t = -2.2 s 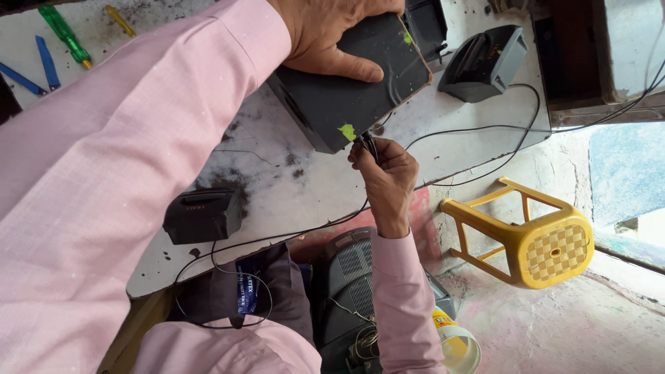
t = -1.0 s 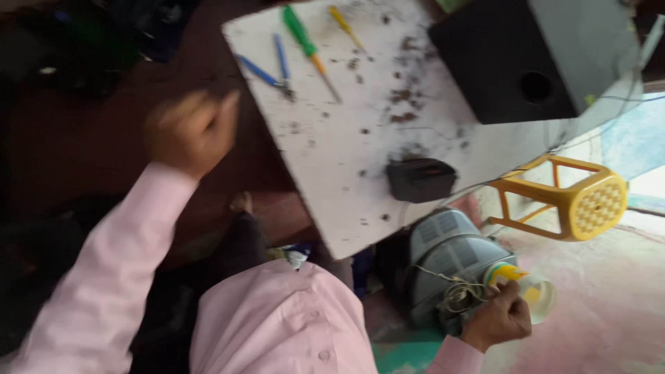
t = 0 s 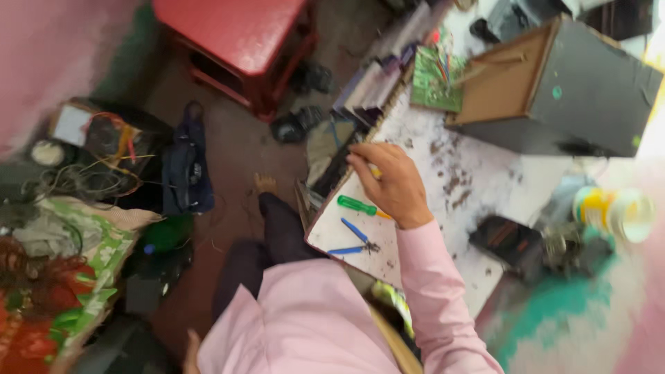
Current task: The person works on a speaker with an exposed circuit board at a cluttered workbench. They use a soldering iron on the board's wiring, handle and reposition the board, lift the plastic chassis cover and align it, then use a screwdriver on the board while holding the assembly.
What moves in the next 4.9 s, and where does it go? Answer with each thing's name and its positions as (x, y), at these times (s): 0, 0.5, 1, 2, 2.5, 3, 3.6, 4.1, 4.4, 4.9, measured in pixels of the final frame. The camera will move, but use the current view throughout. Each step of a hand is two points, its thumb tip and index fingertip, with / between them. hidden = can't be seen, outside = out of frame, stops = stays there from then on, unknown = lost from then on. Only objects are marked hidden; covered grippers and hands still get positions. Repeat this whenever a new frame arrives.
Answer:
left hand: (184, 300)/(216, 299) (155, 93)/(147, 123) (316, 81)/(303, 79) (303, 48)/(349, 28) (322, 20)/(358, 11) (389, 51)/(408, 59) (442, 58)/(446, 60) (439, 62)/(442, 64) (434, 63)/(438, 63) (439, 78)/(442, 78)
right hand: (352, 160)/(354, 151) (482, 263)/(481, 264) (450, 318)/(447, 320) (335, 129)/(338, 128) (361, 111)/(366, 121) (387, 129)/(390, 133) (400, 104)/(403, 112) (412, 104)/(406, 107) (406, 109)/(398, 111) (393, 105)/(386, 111)

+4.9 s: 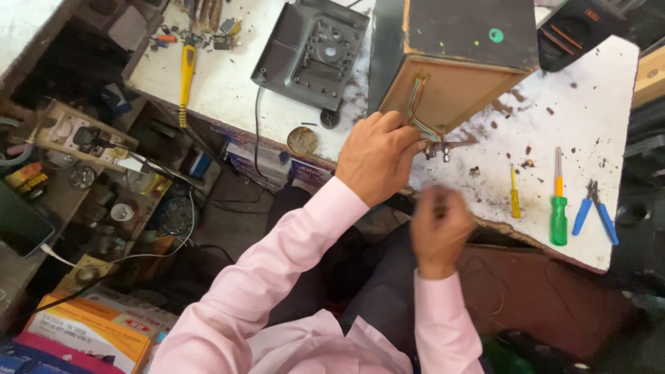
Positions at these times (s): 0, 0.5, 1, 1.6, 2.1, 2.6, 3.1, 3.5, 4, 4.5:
left hand: (419, 148)/(416, 143) (421, 139)/(418, 136) (416, 143)/(412, 141) (413, 152)/(410, 152) (412, 153)/(412, 150) (412, 157)/(412, 152) (410, 159)/(410, 156) (410, 160)/(413, 155) (414, 134)/(412, 134) (413, 141)/(410, 142)
right hand: (428, 185)/(431, 191) (350, 151)/(334, 126) (409, 174)/(413, 168) (423, 160)/(412, 162) (424, 161)/(413, 161) (417, 161)/(422, 164) (422, 164)/(409, 172) (428, 162)/(414, 168) (432, 163)/(406, 165) (427, 161)/(408, 164)

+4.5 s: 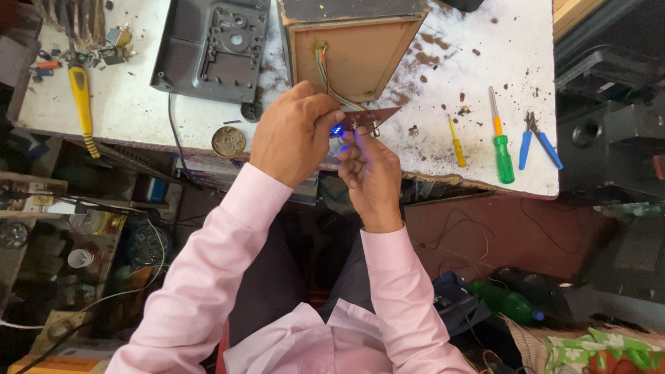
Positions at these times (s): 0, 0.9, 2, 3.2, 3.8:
green circuit board with wires: (359, 119) (361, 125) (349, 136) (355, 137) (341, 130)
left hand: (336, 114)/(334, 115) (344, 130)/(342, 126) (332, 158)/(334, 144) (341, 162)/(341, 146) (332, 163)/(338, 149)
right hand: (364, 130)/(347, 137) (373, 133)/(361, 143) (366, 146)/(350, 148) (372, 141)/(364, 146) (371, 146)/(358, 149)

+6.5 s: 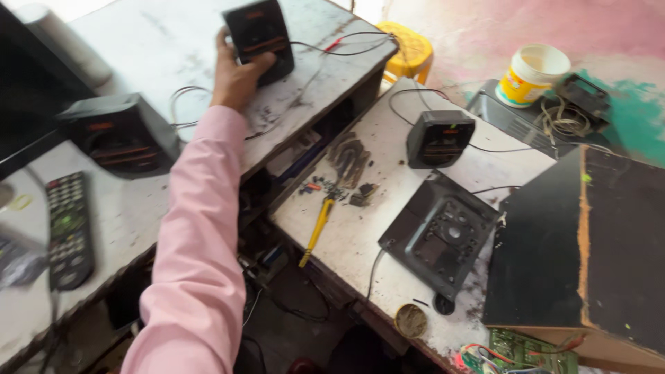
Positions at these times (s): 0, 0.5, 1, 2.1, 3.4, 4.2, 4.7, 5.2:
small black satellite speaker with green sticker: (441, 139) (441, 139) (441, 139) (441, 139) (482, 132) outside outside outside
small black satellite speaker: (259, 42) (262, 74) (262, 74) (262, 74) hidden hidden hidden hidden
small black satellite speaker: (123, 134) (123, 134) (82, 165) (166, 155) hidden hidden hidden hidden
left hand: (295, 34)/outside (152, 103)/outside (166, 196)/(30, 173) (237, 156)/(207, 138) (492, 146)/(496, 111) unknown

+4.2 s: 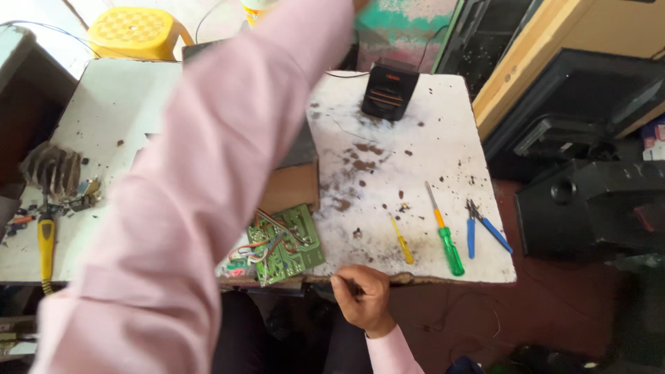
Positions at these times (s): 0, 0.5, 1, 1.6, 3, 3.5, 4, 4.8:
small black satellite speaker with green sticker: (346, 106) (466, 129) (457, 142) (443, 147) stops
right hand: (334, 276)/(338, 279) (331, 281)/(332, 282) (328, 281)/(330, 276) (361, 278)/(348, 286) (317, 335)/(375, 308) (326, 336)/(382, 309) (325, 336)/(383, 308) (324, 357)/(365, 312)

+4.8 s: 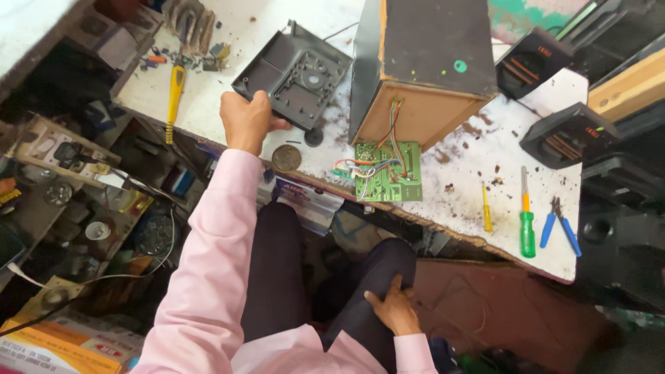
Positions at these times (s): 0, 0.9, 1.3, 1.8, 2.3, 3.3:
green circuit board with wires: (388, 171) (388, 171) (389, 172) (392, 174) (375, 189) (380, 193)
dark grey plastic chassis cover: (293, 76) (206, 232) (263, 274) (334, 228) (344, 204) (366, 188)
left hand: (266, 85)/(264, 98) (135, 252)/(147, 233) (197, 256)/(213, 245) (274, 206)/(277, 213) (294, 181)/(305, 177) (314, 181)/(323, 166)
right hand: (359, 287)/(403, 264) (394, 209)/(435, 180) (399, 195)/(403, 178) (428, 182)/(427, 174) (405, 210)/(416, 193) (380, 222)/(409, 197)

